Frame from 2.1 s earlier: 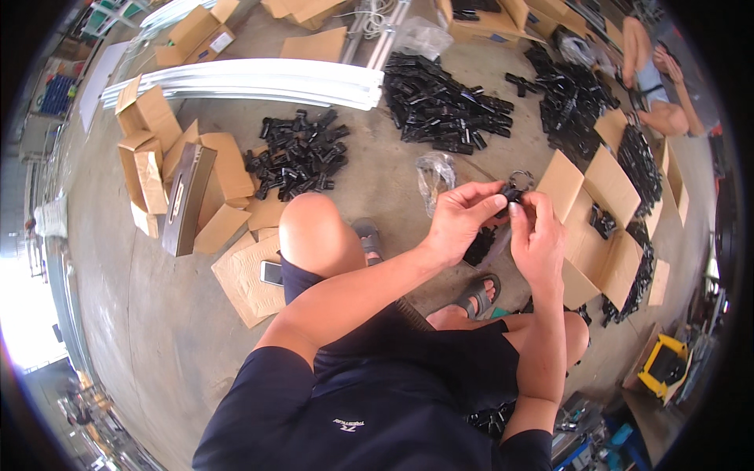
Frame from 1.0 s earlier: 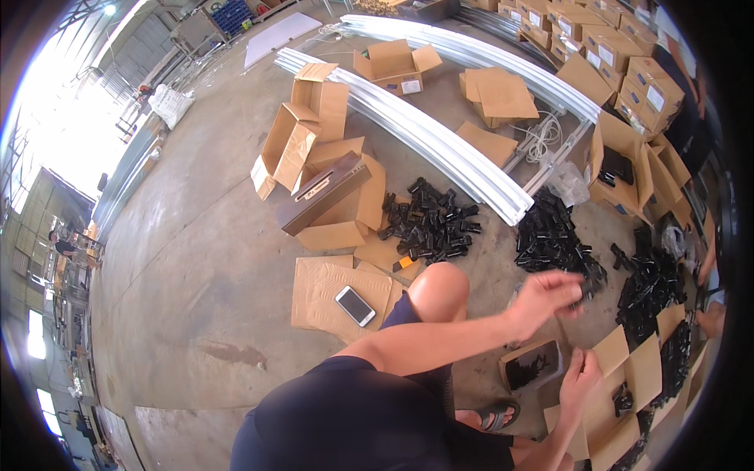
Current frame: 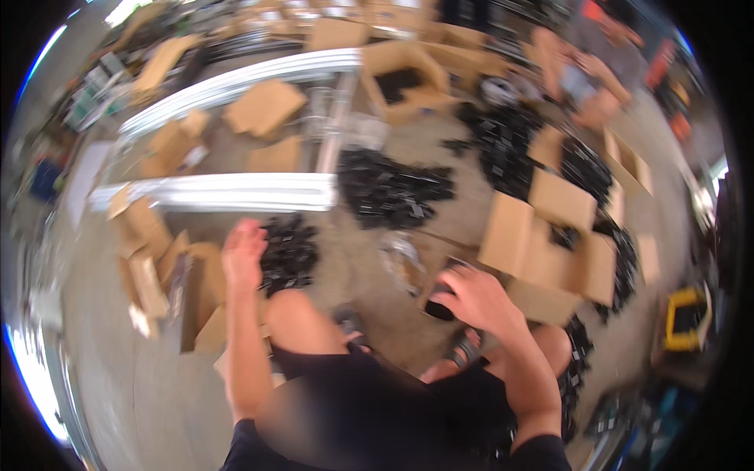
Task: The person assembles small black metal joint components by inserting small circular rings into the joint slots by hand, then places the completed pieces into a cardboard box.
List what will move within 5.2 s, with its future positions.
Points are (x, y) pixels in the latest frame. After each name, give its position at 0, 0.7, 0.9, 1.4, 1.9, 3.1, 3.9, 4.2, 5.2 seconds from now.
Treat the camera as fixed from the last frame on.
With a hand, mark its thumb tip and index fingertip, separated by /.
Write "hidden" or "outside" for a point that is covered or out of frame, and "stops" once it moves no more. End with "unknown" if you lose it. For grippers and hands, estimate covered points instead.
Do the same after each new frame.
black metal pipe joint: (558, 234) (558, 234) (558, 234) (555, 234) (541, 226) (426, 253) (418, 254) (428, 254) (441, 258)
left hand: (247, 226)/(254, 221) (426, 283)/(428, 279) (421, 282)/(422, 277) (422, 285)/(422, 278) (426, 290)/(427, 282) (414, 247)/(425, 252) (402, 242)/(421, 241) (419, 245)/(433, 243) (439, 263)/(444, 260)
right hand: (441, 299)/(449, 285) (572, 242)/(574, 249) (563, 241)/(567, 248) (559, 244)/(560, 247) (538, 234)/(542, 234) (434, 260)/(434, 245) (434, 252)/(438, 239) (433, 260)/(439, 242) (443, 257)/(445, 249)

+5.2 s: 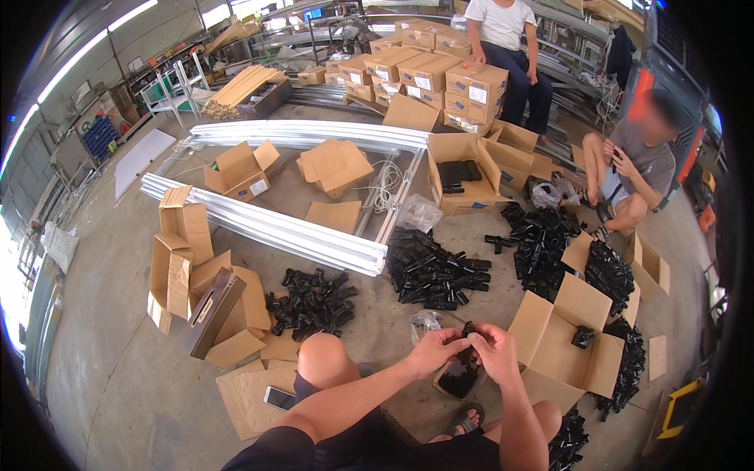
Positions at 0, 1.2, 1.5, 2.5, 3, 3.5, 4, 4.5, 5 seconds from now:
black metal pipe joint: (469, 336) (472, 334) (474, 337) (479, 331) (460, 316) (461, 325) (461, 325) (461, 310) (456, 312)
left hand: (466, 340)/(471, 339) (464, 350)/(472, 330) (463, 352)/(472, 331) (468, 350)/(469, 330) (449, 333)/(439, 297) (449, 339)/(447, 302) (451, 338)/(451, 303) (454, 325)/(438, 290) (452, 325)/(430, 288)
right hand: (471, 336)/(473, 330) (473, 342)/(476, 323) (472, 344)/(479, 323) (484, 330)/(488, 316) (485, 326)/(483, 331) (453, 384)/(452, 379) (454, 378)/(459, 378) (438, 356)/(440, 358) (433, 359)/(425, 358)

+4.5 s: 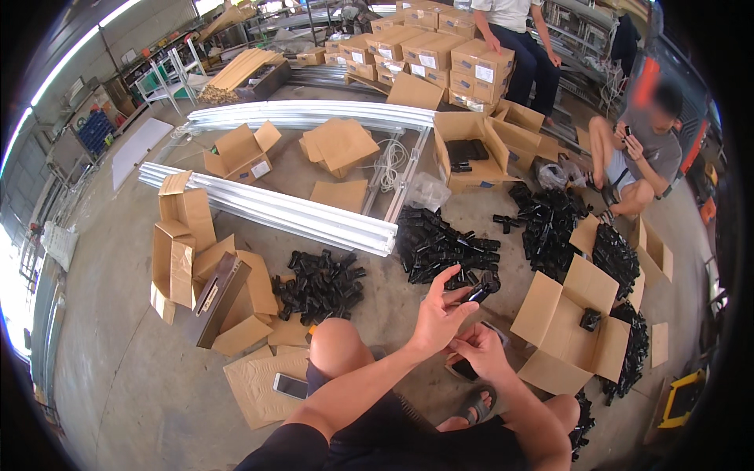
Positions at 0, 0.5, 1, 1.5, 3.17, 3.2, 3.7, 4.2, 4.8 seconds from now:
black metal pipe joint: (481, 290) (474, 292) (488, 307) (484, 314) (486, 315) (487, 316) (487, 317) (495, 317) (485, 314)
small black bolt: hidden hidden (514, 306) (505, 321) hidden hidden hidden (519, 300) (489, 313)
left hand: (474, 305)/(456, 269) (471, 305)/(447, 267) (474, 321)/(484, 276) (472, 324)/(489, 283) (474, 327)/(482, 303) (474, 329)/(483, 304) (475, 327)/(484, 292) (477, 328)/(491, 298) (472, 322)/(491, 290)
right hand: (456, 337)/(458, 340) (451, 341)/(443, 340) (510, 311)/(511, 301) (494, 315)/(496, 306) (492, 316)/(493, 301) (490, 318)/(492, 304) (489, 315)/(490, 309) (520, 304)/(519, 294) (493, 317)/(492, 309)

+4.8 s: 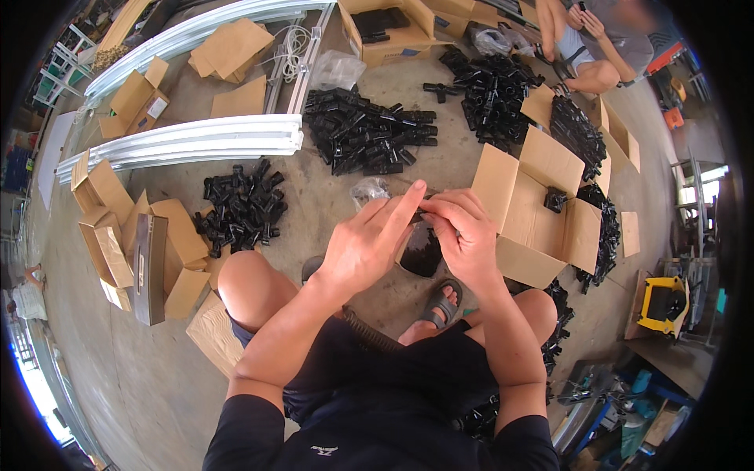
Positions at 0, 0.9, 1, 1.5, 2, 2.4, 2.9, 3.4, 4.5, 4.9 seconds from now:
black metal pipe joint: (418, 213) (404, 219) (413, 218) (420, 256) (415, 297) (409, 295) (407, 300) (404, 300) (401, 248) (397, 242)
small black bolt: (424, 210) (427, 230) (427, 232) (428, 244) hidden hidden hidden hidden hidden hidden
left hand: (403, 225)/(418, 181) (399, 230)/(399, 184) (399, 232)/(396, 184) (401, 259)/(410, 197) (393, 285)/(419, 231) (394, 286)/(421, 231) (390, 294)/(415, 251) (387, 281)/(411, 248) (396, 217)/(401, 196) (389, 214)/(397, 199)
right hand: (431, 214)/(427, 204) (427, 211)/(431, 206) (431, 207)/(434, 203) (437, 236)/(436, 237) (428, 272)/(429, 276) (422, 278)/(420, 278) (421, 286)/(418, 286) (419, 280)/(413, 284) (419, 243)/(414, 242) (415, 236)/(409, 238)

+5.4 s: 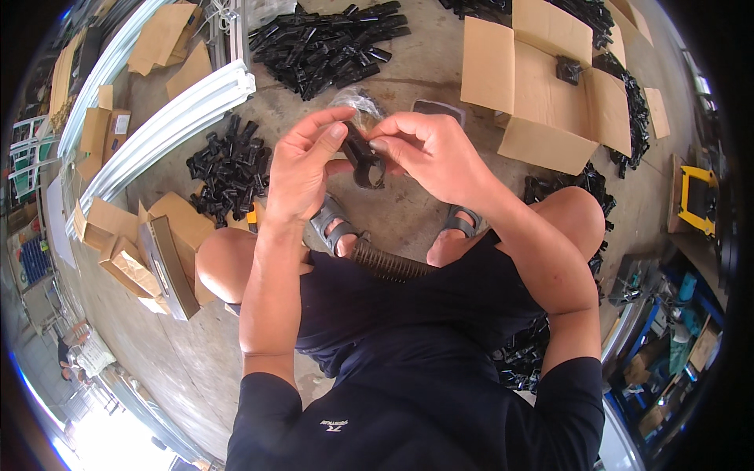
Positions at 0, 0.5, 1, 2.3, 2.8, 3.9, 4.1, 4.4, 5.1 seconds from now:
black metal pipe joint: (362, 155) (379, 141) (405, 139) (395, 116) (405, 118) (397, 113) (393, 112) stops
left hand: (340, 125)/(351, 110) (353, 134)/(362, 117) (389, 145)/(386, 130) (388, 140)/(377, 120) (393, 143)/(385, 126) (388, 138)/(382, 122) (384, 137)/(379, 119) (381, 141)/(373, 122) (386, 144)/(375, 124)
right hand: (377, 143)/(374, 144) (389, 129)/(381, 128) (400, 103)/(403, 92) (396, 123)/(391, 86) (412, 128)/(398, 92) (390, 116)/(390, 88) (388, 114)/(386, 86) (387, 120)/(384, 85) (390, 127)/(390, 88)

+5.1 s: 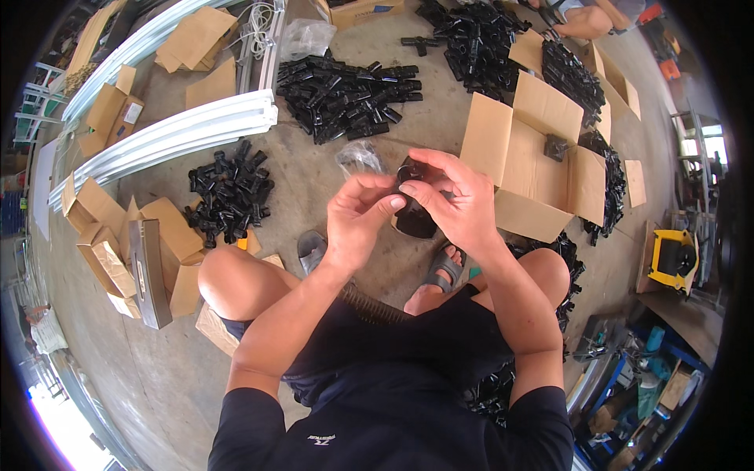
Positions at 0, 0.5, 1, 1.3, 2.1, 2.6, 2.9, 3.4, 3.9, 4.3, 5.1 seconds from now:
black metal pipe joint: (409, 180) (404, 173) (336, 144) (344, 142) (362, 142) (387, 152) (390, 151) (400, 145) (410, 151) stops
left hand: (398, 201)/(392, 183) (391, 195)/(387, 182) (327, 156)/(329, 151) (338, 156)/(335, 151) (354, 148)/(349, 148) (373, 163)/(371, 159) (377, 162)/(377, 158) (387, 158)/(383, 152) (395, 164)/(394, 159) stops
right hand: (407, 188)/(414, 156) (414, 173)/(416, 144) (406, 183)/(408, 183) (379, 194)/(377, 182) (394, 156)/(391, 155) (412, 148)/(405, 136) (412, 157)/(410, 144) (419, 153)/(416, 145) (415, 150)/(429, 157) (417, 152)/(430, 158) (416, 157)/(424, 153)

